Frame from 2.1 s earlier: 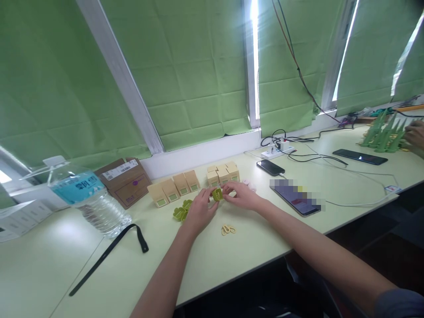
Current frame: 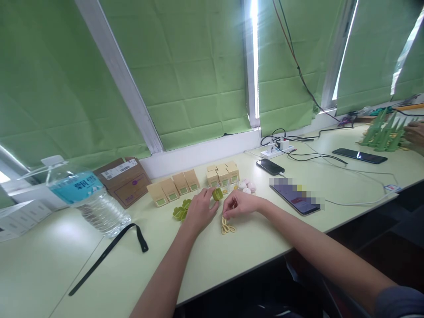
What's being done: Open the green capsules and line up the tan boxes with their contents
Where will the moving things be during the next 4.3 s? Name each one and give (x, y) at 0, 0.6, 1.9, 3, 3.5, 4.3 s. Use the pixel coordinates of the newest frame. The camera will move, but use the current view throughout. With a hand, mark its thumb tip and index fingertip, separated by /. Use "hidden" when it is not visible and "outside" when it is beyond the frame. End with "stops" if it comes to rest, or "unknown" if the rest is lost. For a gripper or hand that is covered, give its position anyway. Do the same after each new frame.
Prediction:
left hand: (217, 202)/(217, 189) (217, 201)/(217, 189) (223, 205)/(218, 201) (211, 199)/(205, 214) (204, 195)/(201, 207) (204, 199)/(205, 197)
right hand: (225, 218)/(225, 219) (224, 212)/(229, 216) (222, 204)/(225, 203) (223, 207)/(222, 211) (223, 207)/(223, 211) (233, 184)/(231, 186)

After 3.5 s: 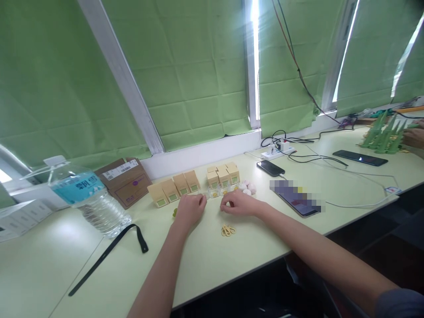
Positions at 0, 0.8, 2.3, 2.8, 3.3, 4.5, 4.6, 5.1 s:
small tan box with green label: (211, 170) (211, 170) (211, 170) (211, 170) (211, 176) (215, 198) (216, 199) (213, 192)
left hand: (205, 197)/(202, 208) (204, 200)/(205, 198) (190, 199)/(192, 201) (191, 200)/(193, 202) (191, 201)/(193, 203) (215, 197)/(214, 184) (220, 200)/(215, 183) (218, 201)/(209, 181)
right hand: (223, 208)/(223, 213) (233, 186)/(231, 187) (239, 188)/(235, 183) (229, 188)/(225, 183) (212, 180)/(207, 178) (213, 203)/(209, 193) (214, 201)/(210, 191) (215, 194)/(213, 182)

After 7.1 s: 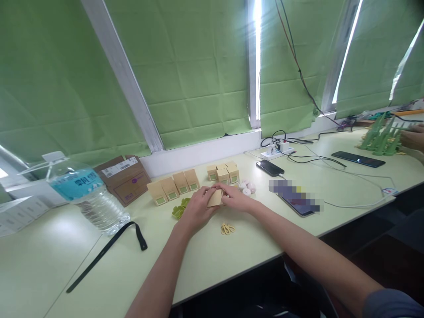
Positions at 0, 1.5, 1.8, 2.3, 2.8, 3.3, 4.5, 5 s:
small tan box with green label: (215, 198) (216, 200) (213, 200) (210, 197) (212, 196) (208, 192) (202, 189) (212, 192)
left hand: (219, 206)/(219, 191) (217, 208)/(221, 193) (214, 208)/(218, 193) (210, 203)/(214, 189) (209, 203)/(213, 188) (207, 198)/(208, 185) (202, 196)/(203, 183) (207, 199)/(211, 184)
right hand: (223, 199)/(211, 190) (225, 202)/(211, 195) (227, 202)/(208, 193) (220, 194)/(211, 186) (223, 197)/(211, 186) (224, 191)/(218, 185) (218, 188)/(213, 184) (221, 185)/(218, 191)

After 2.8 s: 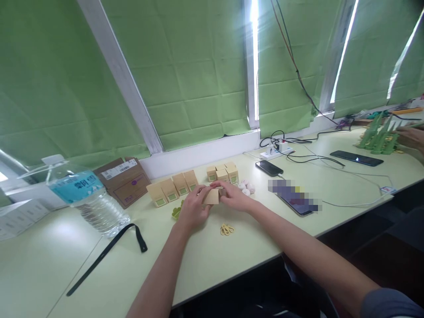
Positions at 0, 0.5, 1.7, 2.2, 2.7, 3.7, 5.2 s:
small tan box with green label: (212, 197) (207, 193) (202, 190) (211, 193) (213, 192) (200, 187) (198, 177)
green capsule: hidden hidden hidden hidden hidden (231, 180) (220, 201)
left hand: (209, 204)/(213, 189) (207, 199)/(208, 186) (202, 197)/(202, 184) (207, 200)/(210, 185) (207, 200)/(210, 185) (204, 193)/(199, 179) (197, 183)/(194, 177)
right hand: (223, 198)/(210, 187) (223, 192)/(218, 185) (218, 189)/(212, 185) (220, 186)/(218, 192) (221, 186)/(219, 189) (234, 170)/(234, 175) (215, 192)/(211, 183)

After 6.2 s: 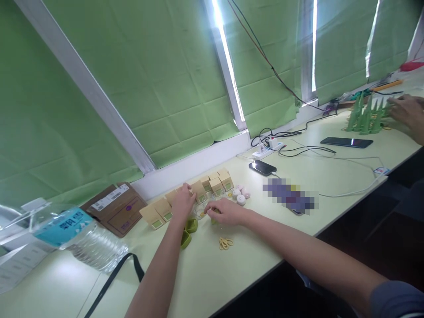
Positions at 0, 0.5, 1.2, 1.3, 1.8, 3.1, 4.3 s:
green capsule: (215, 220) (214, 223) (214, 223) (214, 221) (214, 212) (206, 208) (211, 213)
clear plastic wrapper: hidden hidden hidden hidden hidden (213, 204) (206, 213)
left hand: (194, 193)/(192, 189) (196, 187)/(199, 180) (196, 184)/(198, 176) (201, 182)/(201, 179) (218, 216)/(216, 202) (208, 215)/(205, 201) (205, 212)/(207, 212)
right hand: (209, 213)/(205, 216) (209, 216)/(206, 220) (209, 215)/(207, 220) (210, 211)/(207, 216) (211, 198)/(205, 198) (209, 214)/(207, 202) (209, 227)/(203, 206)

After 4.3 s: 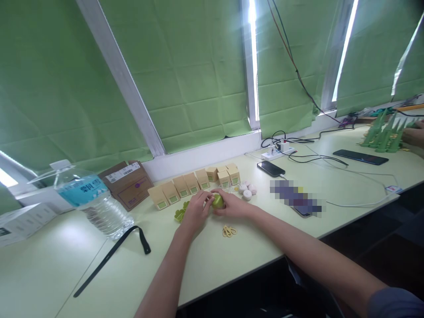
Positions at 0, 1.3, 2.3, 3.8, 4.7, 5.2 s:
green capsule: (217, 201) (215, 200) (215, 200) (216, 201) (211, 197) (190, 190)
clear plastic wrapper: (213, 200) (209, 200) (209, 199) (212, 204) (216, 206) (216, 207)
left hand: (212, 199)/(214, 200) (208, 196)/(210, 198) (208, 196)/(209, 198) (210, 198)/(213, 201) (203, 194)/(206, 196) (183, 188)/(185, 191)
right hand: (214, 214)/(210, 193) (213, 211)/(212, 200) (214, 211)/(217, 204) (212, 214)/(216, 206) (213, 217)/(216, 207) (214, 220)/(212, 204)

